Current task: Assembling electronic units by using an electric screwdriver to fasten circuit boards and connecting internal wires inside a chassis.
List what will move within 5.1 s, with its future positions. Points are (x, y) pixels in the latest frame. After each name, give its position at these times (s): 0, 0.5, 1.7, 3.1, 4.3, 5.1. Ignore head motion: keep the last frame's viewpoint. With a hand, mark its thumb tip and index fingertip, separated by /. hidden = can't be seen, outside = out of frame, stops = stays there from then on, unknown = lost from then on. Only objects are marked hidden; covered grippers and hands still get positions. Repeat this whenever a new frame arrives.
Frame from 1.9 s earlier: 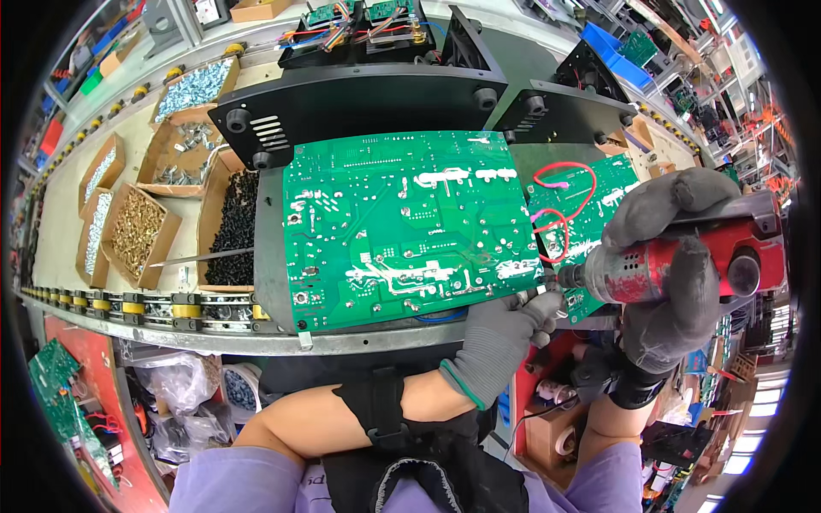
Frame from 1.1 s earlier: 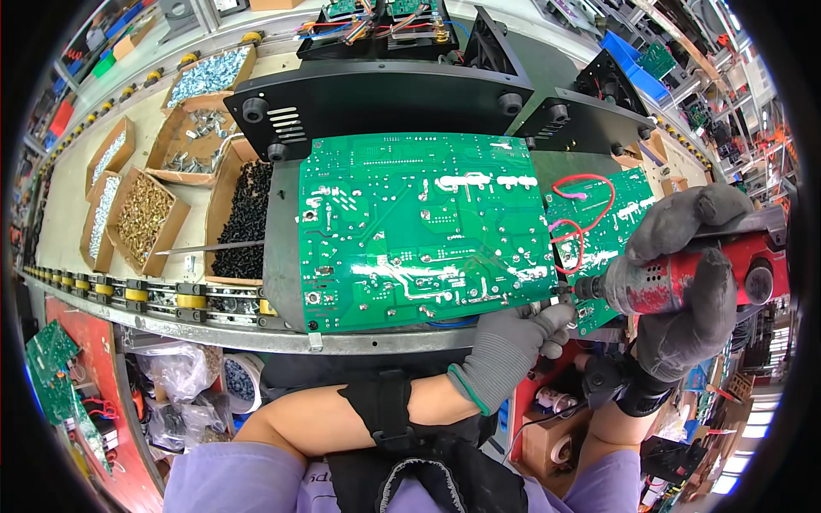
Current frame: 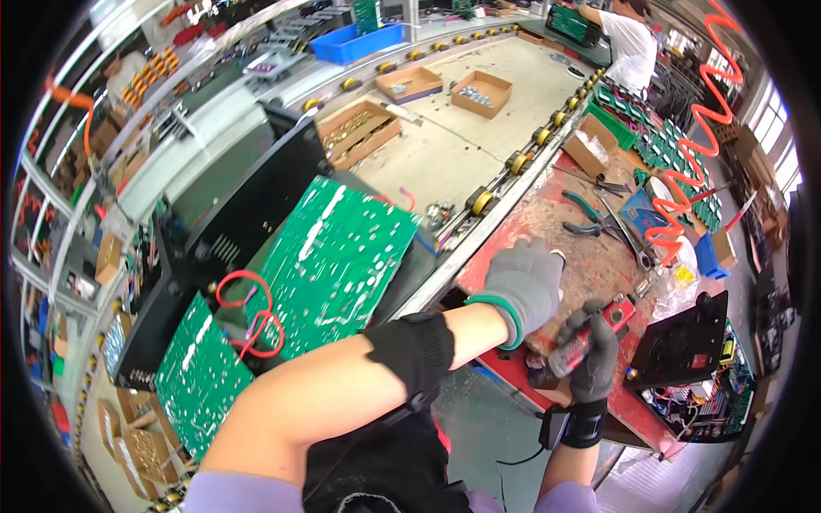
red power screwdriver: (584, 341) (594, 338) (390, 416) (164, 374) (230, 347) (126, 458)
teal-handled pliers: (595, 223) (595, 215) (227, 407) (269, 410) (165, 427) (173, 425)
left hand: (552, 291)/(546, 269) (583, 232)/(568, 227) (225, 430)/(222, 418) (270, 442)/(263, 443) (190, 397)/(183, 389) (148, 406)/(175, 414)
right hand: (601, 316)/(588, 303) (594, 330)/(583, 315) (386, 447)/(400, 336) (144, 378)/(160, 324) (188, 355)/(193, 254) (125, 502)/(86, 438)

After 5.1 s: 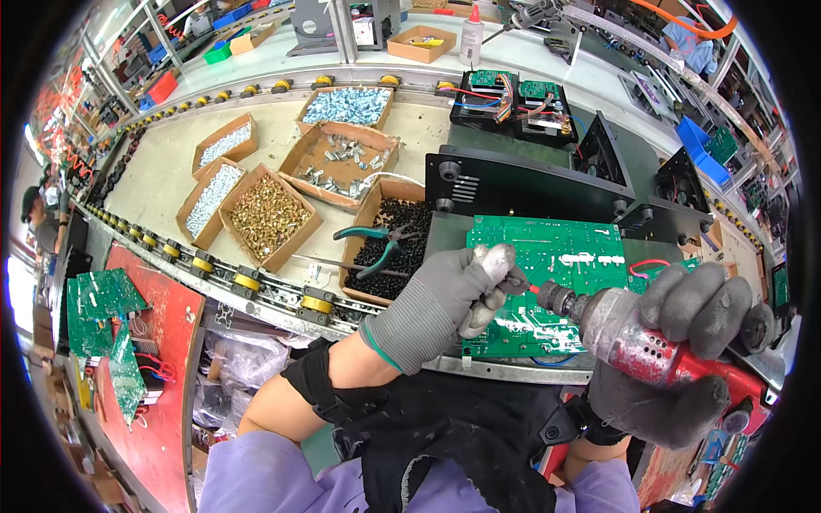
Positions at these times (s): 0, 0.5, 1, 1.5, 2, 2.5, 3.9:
red power screwdriver: (661, 355) (686, 338) (738, 397) (713, 391) (708, 401) (702, 395) (699, 389)
left hand: (503, 243)/(514, 280) (399, 181)/(387, 186) (332, 166)/(333, 162) (310, 128)/(309, 129) (593, 410)/(578, 418) (615, 400)/(617, 398) (638, 396)/(633, 396)
right hand: (704, 427)/(738, 329) (757, 363)/(743, 336) unknown

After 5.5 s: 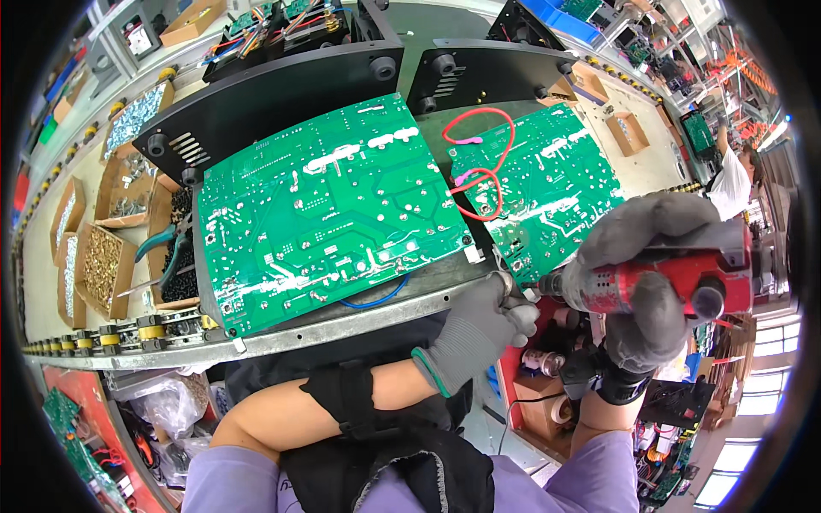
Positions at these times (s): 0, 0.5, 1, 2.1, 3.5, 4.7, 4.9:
red power screwdriver: (641, 285) (658, 293) (648, 280) (491, 360) (434, 295) (515, 313) (499, 321)
small metal bracket: (526, 295) (287, 370) stops
small metal bracket: hidden hidden hidden hidden hidden (123, 279) (146, 337)
left hand: (536, 307)/(528, 299) (503, 262)/(506, 275) (523, 260)/(510, 282) (211, 241)/(210, 227) (153, 198)/(164, 203) (117, 265)/(135, 255) (139, 328)/(166, 328)
right hand: (653, 294)/(674, 215) (663, 280)/(691, 221) (635, 249)/(666, 207) (471, 391)/(516, 295) (484, 387)/(494, 233) (487, 325)/(542, 256) (480, 342)/(534, 265)

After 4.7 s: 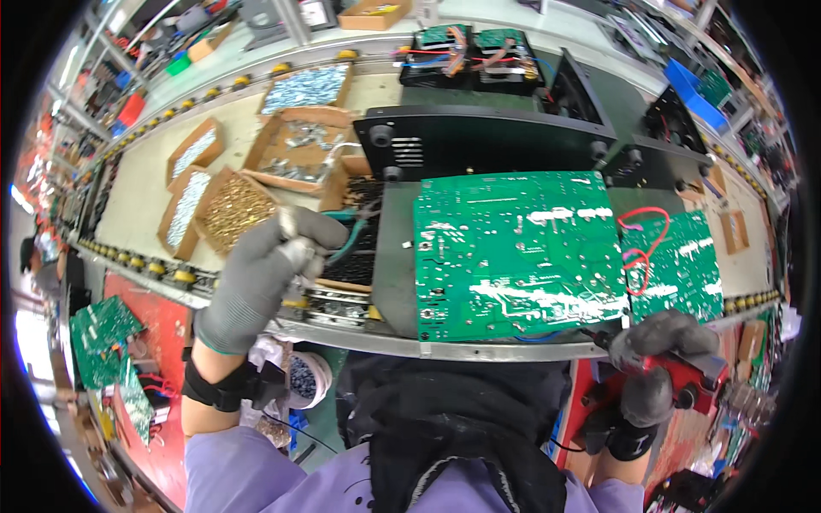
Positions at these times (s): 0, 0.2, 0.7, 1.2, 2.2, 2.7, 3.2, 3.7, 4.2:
red power screwdriver: (661, 369) (655, 372) (658, 412) (754, 384) (740, 313) (737, 311) stops
small metal bracket: (314, 250) (339, 318) (428, 420) (602, 400) (645, 325) stops
left hand: (319, 236)/(333, 231) (343, 310)/(361, 314) (437, 443)/(442, 422) (619, 410)/(613, 400) (648, 330)/(649, 344) (652, 330)/(653, 336) (650, 333)/(651, 335) (643, 329)/(642, 345) (649, 336)/(648, 345)
right hand: (648, 373)/(682, 335) (648, 382)/(679, 340) (686, 456)/(726, 379) unknown

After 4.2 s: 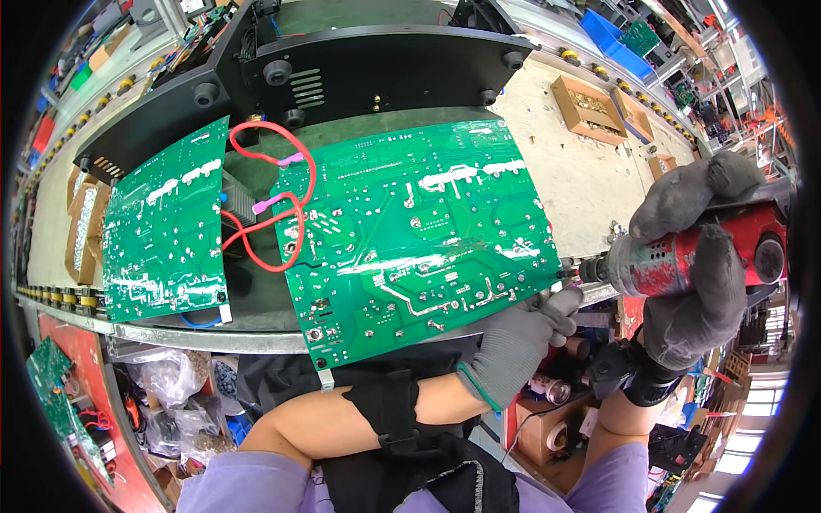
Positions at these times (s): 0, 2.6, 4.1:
red power screwdriver: (682, 259) hidden (704, 258)
teal-handled pliers: hidden (183, 226) (359, 235)
left hand: (563, 296)/(565, 305) (179, 218)/(176, 192) (264, 319)/(308, 272)

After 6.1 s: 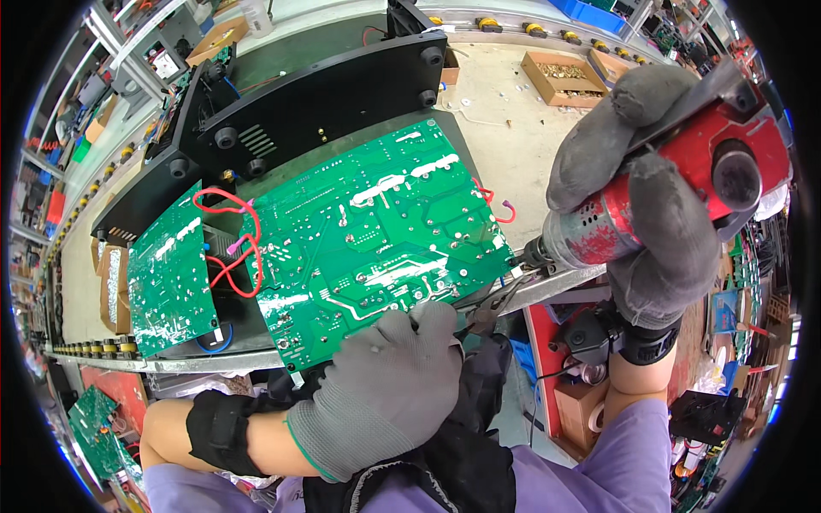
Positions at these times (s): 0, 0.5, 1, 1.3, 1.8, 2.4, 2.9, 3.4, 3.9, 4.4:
red power screwdriver: (648, 195) (645, 193) (723, 285) (676, 274) (686, 286) (713, 325) (713, 325) (713, 325) (713, 325) hidden
teal-handled pliers: (481, 314) (475, 307) (435, 330) (134, 263) (126, 281) (119, 296) (119, 296) (119, 296) hidden hidden
green circuit board: (372, 244) (372, 244) (372, 244) (372, 244) (372, 244) (350, 246) (385, 232) hidden outside outside
left hand: (429, 371)/(409, 370) (424, 367)/(410, 363) (393, 390)/(370, 378) (146, 313)/(135, 311) (125, 294)/(128, 308) (268, 345)/(265, 303) (320, 268)/(316, 255) unknown
right hand: (644, 181)/(614, 98) (637, 197)/(606, 81) (749, 277)/(759, 194) (664, 287)/(679, 262) (644, 225)/(651, 198) (482, 214)/(473, 183) (519, 252)/(512, 218) (652, 27)/outside (475, 49)/(474, 44) outside

